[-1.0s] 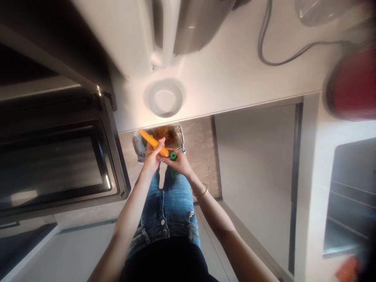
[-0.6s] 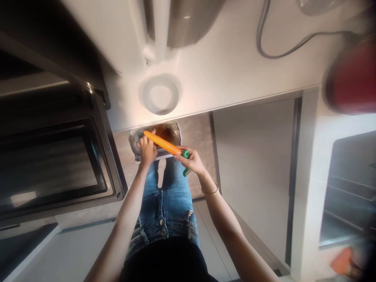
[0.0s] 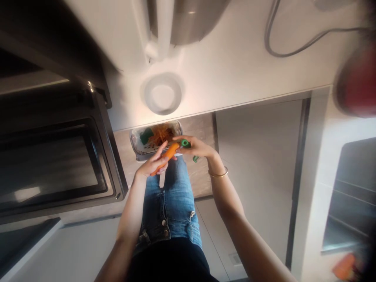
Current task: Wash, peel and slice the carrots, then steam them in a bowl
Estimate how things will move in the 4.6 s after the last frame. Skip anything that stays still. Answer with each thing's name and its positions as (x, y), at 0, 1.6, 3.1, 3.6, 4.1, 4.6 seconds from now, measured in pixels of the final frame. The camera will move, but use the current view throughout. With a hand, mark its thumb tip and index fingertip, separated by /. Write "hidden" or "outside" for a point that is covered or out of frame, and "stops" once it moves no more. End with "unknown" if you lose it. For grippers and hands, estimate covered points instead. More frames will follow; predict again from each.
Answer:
orange carrot: (167, 157) (152, 151) outside outside (374, 197) (359, 261)
green vegetable peeler: (189, 150) hidden hidden outside outside outside
left hand: (168, 158)/(167, 141) (151, 157)/(137, 149) outside outside outside outside
right hand: (178, 150)/(173, 142) (159, 137)/(159, 136) outside outside unknown

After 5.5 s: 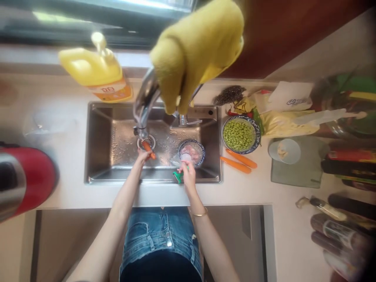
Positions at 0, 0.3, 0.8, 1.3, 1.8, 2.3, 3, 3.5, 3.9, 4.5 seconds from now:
orange carrot: (150, 157) (151, 159) (105, 206) outside outside outside outside outside outside outside
green vegetable peeler: (179, 176) (152, 171) (94, 251) outside outside outside outside outside outside outside
right hand: (181, 163)/(180, 162) (141, 163)/(145, 156) (110, 215)/(99, 218) outside outside outside outside outside outside outside

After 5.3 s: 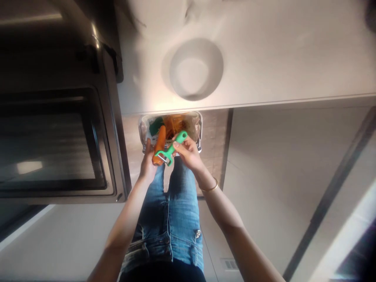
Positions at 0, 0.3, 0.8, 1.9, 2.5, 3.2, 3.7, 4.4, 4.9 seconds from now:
orange carrot: (159, 146) (165, 147) (160, 149) (164, 143) (164, 149) (163, 146) (167, 149) (159, 149) (157, 147)
green vegetable peeler: (172, 148) (172, 144) (186, 126) (190, 133) (178, 140) (191, 133) (175, 150) (178, 130) (174, 127)
left hand: (155, 146)/(151, 137) (159, 151)/(156, 139) (152, 154)/(155, 141) (156, 145)/(157, 137) (156, 151)/(156, 139) (155, 149)/(151, 138) (157, 152)/(154, 140) (153, 151)/(150, 142) (150, 149)/(149, 142)
right hand: (174, 142)/(174, 140) (173, 140)/(175, 139) (187, 132)/(178, 128) (190, 136)/(188, 131) (180, 134)/(179, 135) (192, 134)/(190, 130) (179, 143)/(178, 143) (181, 131)/(177, 128) (177, 128)/(176, 129)

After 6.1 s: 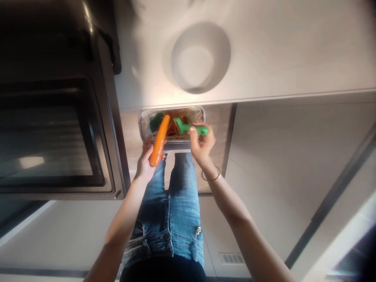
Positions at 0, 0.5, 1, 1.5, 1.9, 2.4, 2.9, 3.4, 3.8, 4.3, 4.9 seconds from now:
orange carrot: (160, 141) (164, 139) (158, 146) (161, 142) (158, 145) (159, 141) (162, 145) (156, 146) (165, 142) (169, 140) (159, 147)
green vegetable peeler: (190, 128) (170, 149) (180, 119) (170, 146) (184, 115) (170, 151) (173, 139) (186, 120) (173, 149) (169, 153) (190, 115)
left hand: (152, 144)/(153, 135) (159, 143)/(160, 136) (154, 148)/(149, 138) (155, 145)/(148, 133) (151, 147)/(147, 136) (154, 142)/(156, 132) (156, 146)/(159, 138) (151, 147)/(147, 135) (156, 143)/(153, 134) (159, 145)/(153, 134) (150, 148)/(152, 137)
right hand: (193, 127)/(189, 122) (171, 139)/(171, 141) (181, 121)/(175, 119) (172, 135)/(171, 138) (180, 116)/(179, 117) (173, 139)/(172, 142) (177, 129)/(176, 132) (184, 126)/(181, 123) (180, 135)/(177, 139) (171, 143)/(170, 144) (186, 116)/(188, 115)

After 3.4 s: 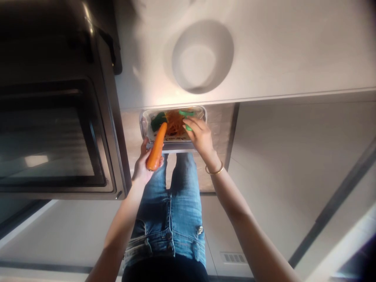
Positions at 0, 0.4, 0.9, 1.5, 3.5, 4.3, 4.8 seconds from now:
orange carrot: (157, 146) (166, 142) (170, 141) (160, 148) hidden (162, 152) (158, 141)
green vegetable peeler: (187, 121) (174, 150) (170, 154) (192, 115) (188, 120) (184, 127) (192, 124)
left hand: (152, 148)/(148, 135) (157, 143)/(154, 134) (160, 146)/(155, 135) (151, 149)/(153, 137) unknown
right hand: (185, 126)/(182, 123) (181, 137)/(178, 140) (172, 144)/(171, 145) (187, 117)/(190, 115) (186, 123)/(186, 120) (189, 116)/(187, 121) (192, 127)/(189, 123)

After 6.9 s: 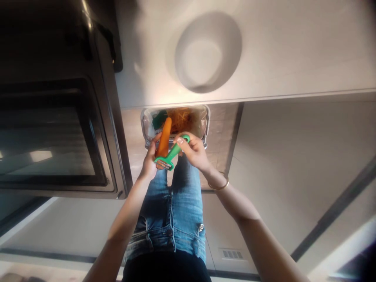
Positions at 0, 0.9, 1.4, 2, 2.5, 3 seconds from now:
orange carrot: (164, 141) (163, 143) (168, 138) (157, 138) (168, 139) (164, 149)
green vegetable peeler: (173, 153) (185, 123) (184, 123) (182, 123) (173, 149) (186, 120)
left hand: (154, 138)/(160, 133) (159, 147)/(164, 136) (165, 141)/(162, 129) (151, 139)/(157, 131) (162, 142)/(166, 136) (156, 149)/(163, 143)
right hand: (177, 138)/(175, 144) (185, 124)/(184, 122) unknown

